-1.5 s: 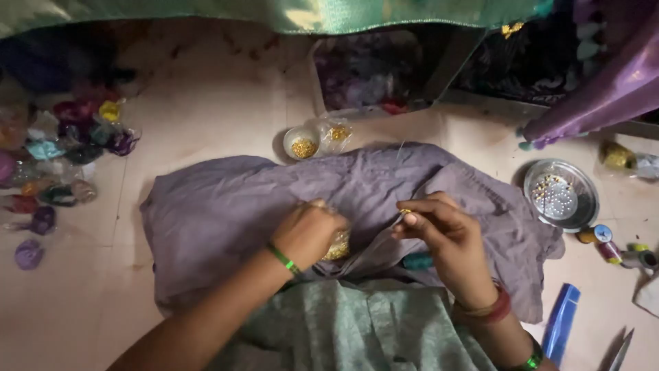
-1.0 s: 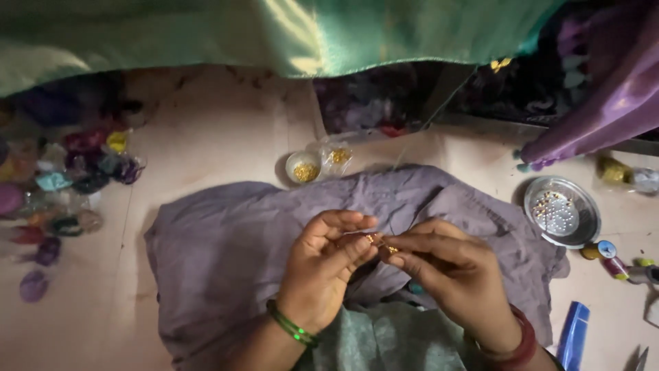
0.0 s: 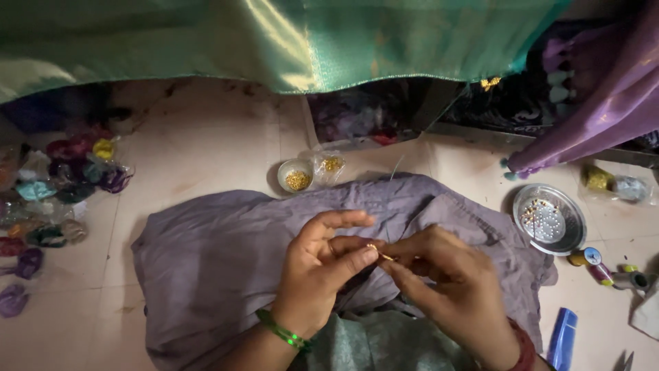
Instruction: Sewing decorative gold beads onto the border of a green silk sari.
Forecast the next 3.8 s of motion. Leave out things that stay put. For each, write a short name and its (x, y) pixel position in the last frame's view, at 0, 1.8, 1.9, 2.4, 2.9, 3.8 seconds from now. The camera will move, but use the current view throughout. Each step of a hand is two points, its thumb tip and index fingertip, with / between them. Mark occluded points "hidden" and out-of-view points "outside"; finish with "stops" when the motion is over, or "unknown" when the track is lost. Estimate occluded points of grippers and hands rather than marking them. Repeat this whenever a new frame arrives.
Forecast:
green silk sari: (273, 41) (273, 41) (273, 41) (289, 15) (292, 20) (291, 11)
sewing needle with green thread: (384, 256) hidden hidden (455, 145) (460, 159) (484, 186)
gold bead cluster: (379, 253) (470, 99) (470, 99) (459, 139) (480, 158) (468, 137)
left hand: (368, 253)/(365, 224) (451, 143)/(440, 140) (465, 146)/(448, 114) (442, 131)/(439, 144) (452, 151)/(460, 150) (444, 150)/(448, 151)
right hand: (393, 271)/(395, 249) outside (653, 293)/outside (454, 142)/(452, 138) (463, 157)/(463, 150) (509, 201)/(505, 186)

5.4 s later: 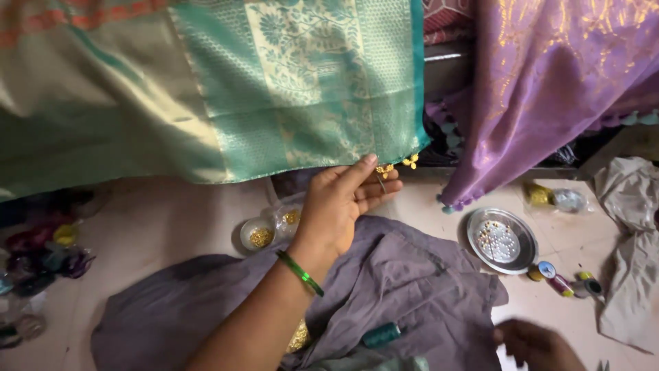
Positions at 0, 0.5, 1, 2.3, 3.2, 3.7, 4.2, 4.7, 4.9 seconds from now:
green silk sari: (216, 88) (190, 74) (187, 77) (173, 77) (192, 85) (167, 123) stops
sewing needle with green thread: hidden (355, 178) (363, 182) (360, 209) (385, 252) (394, 268) (340, 281) (349, 283) (341, 277)
gold bead cluster: (384, 170) (361, 173) (334, 144) stops
left hand: (368, 160)/(382, 170) (341, 167)/(338, 171) (349, 176)/(352, 173) (337, 233)/(341, 232) (354, 161)/(370, 180) (314, 202)/(317, 193) (283, 308)/(286, 309) (285, 313)/(282, 314) (304, 293)/(306, 290)
right hand: (499, 336)/(499, 331) (357, 172)/(354, 162) (363, 177)/(359, 164) (366, 215)/(359, 206) (483, 326)/(482, 319) (403, 275)/(398, 268) (348, 283)/(343, 276) (356, 286)/(352, 278) (353, 282)/(341, 274)

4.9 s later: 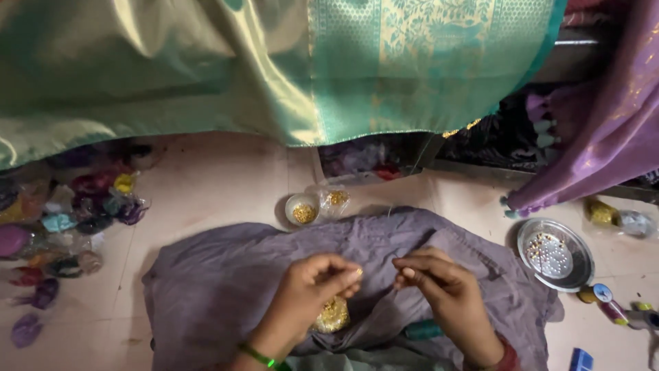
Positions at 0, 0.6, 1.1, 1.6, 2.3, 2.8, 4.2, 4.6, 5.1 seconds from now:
sewing needle with green thread: (394, 268) (389, 264) (393, 264) (389, 264) (390, 261) (384, 261) (405, 247) stops
gold bead cluster: hidden (380, 260) (382, 258) (383, 258) (388, 258) (388, 268) (409, 249) (405, 247) (403, 250)
left hand: (354, 278)/(355, 275) (368, 259)/(370, 253) (371, 259)/(375, 253) (372, 258)/(376, 255) (378, 266)/(383, 248) (359, 261)/(366, 247) (339, 207)/(343, 202) (353, 194)/(356, 188) (358, 162)/(358, 155)
right hand: (406, 275)/(395, 265) (402, 278)/(399, 267) (408, 278)/(403, 267) (408, 277)/(401, 267) (396, 278)/(394, 257) (393, 279)/(387, 255) (406, 258)/(403, 244) (403, 256)/(399, 241) (399, 260)/(397, 246)

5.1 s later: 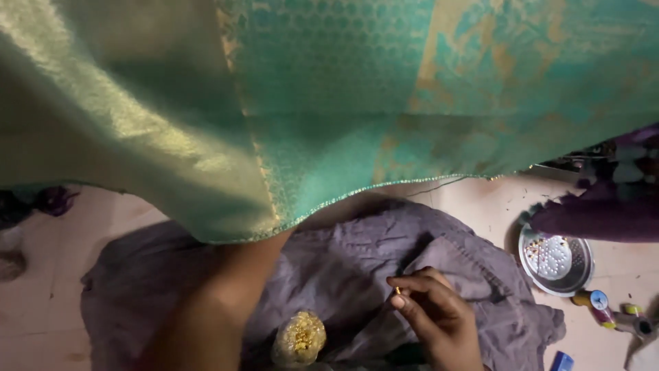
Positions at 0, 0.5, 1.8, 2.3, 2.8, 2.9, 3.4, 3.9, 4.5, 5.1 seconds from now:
sewing needle with green thread: (395, 289) (440, 292) (395, 345) (402, 351) outside outside outside outside (420, 342) (412, 333)
gold bead cluster: (398, 291) (439, 314) outside outside hidden hidden hidden outside outside outside
left hand: (346, 159)/(347, 151) (347, 261)/(349, 254) (377, 340)/(383, 314) (382, 353)/(381, 319) outside/(417, 331) outside/(419, 335) outside/(427, 352) outside/(426, 331) (299, 322)/(301, 317) (299, 318)/(297, 309)
right hand: (394, 303)/(392, 284) (440, 308)/(439, 290) (413, 368)/(411, 345) outside/(416, 351) outside outside outside outside/(403, 356) (427, 351)/(425, 342) (427, 345)/(418, 331)

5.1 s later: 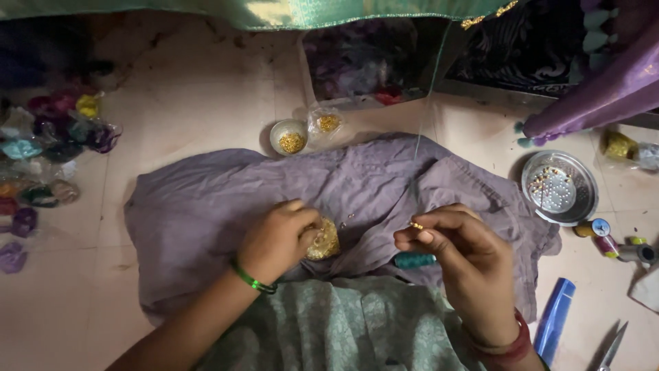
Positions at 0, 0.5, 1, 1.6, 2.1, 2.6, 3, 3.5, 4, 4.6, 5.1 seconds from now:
green silk sari: (278, 12) (278, 12) (278, 12) (278, 12) (278, 12) (278, 12) (278, 12) outside outside outside outside
sewing needle with green thread: (414, 224) (396, 230) (386, 245) (381, 245) (395, 267) (413, 204) (426, 161) (439, 116) (428, 122) (425, 123) (431, 122)
gold bead cluster: (417, 226) (399, 232) (392, 248) (385, 246) (406, 179) (436, 89) (461, 77) (461, 77) (446, 120) (437, 124) (437, 129)
left hand: (315, 231)/(313, 223) (328, 222)/(333, 201) (359, 242)/(365, 198) (363, 243)/(367, 196) (387, 269)/(389, 197) (427, 123)/(447, 115) (435, 120)/(443, 104) (417, 94)/(415, 87) (414, 109)/(418, 95) (413, 112)/(415, 98) (417, 118)/(420, 99)
right hand: (428, 233)/(419, 221) (407, 237)/(395, 229) (401, 259)/(397, 243) (399, 266)/(397, 240) (395, 291)/(388, 256) unknown

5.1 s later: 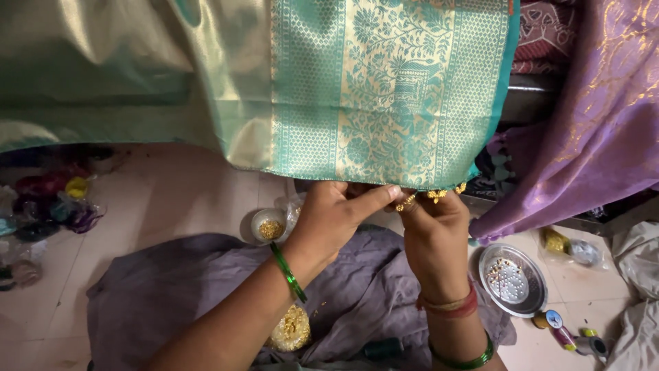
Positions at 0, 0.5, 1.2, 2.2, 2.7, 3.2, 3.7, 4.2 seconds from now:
green silk sari: (263, 82) (266, 75) (261, 75) (267, 70) (262, 67) (260, 66) (261, 68) (262, 72)
sewing needle with green thread: (403, 196) (401, 183) (379, 235) (391, 270) (395, 281) (392, 238) (385, 188) (384, 192)
gold bead cluster: (406, 203) (404, 199) (401, 194) (402, 179) (397, 174) (397, 180) (405, 186) (405, 186)
left hand: (391, 192)/(393, 178) (395, 189)/(396, 167) (364, 254)/(367, 255) (391, 187)/(394, 182) (381, 166)/(384, 179) (373, 169)/(377, 179) (375, 174)/(373, 177) (375, 185)/(374, 181)
right hand: (403, 196)/(404, 182) (418, 188)/(423, 176) (385, 236)/(377, 212) (385, 370)/outside (402, 284)/(395, 284) (399, 243)/(391, 238) (391, 181)/(391, 169) (388, 191)/(386, 184)

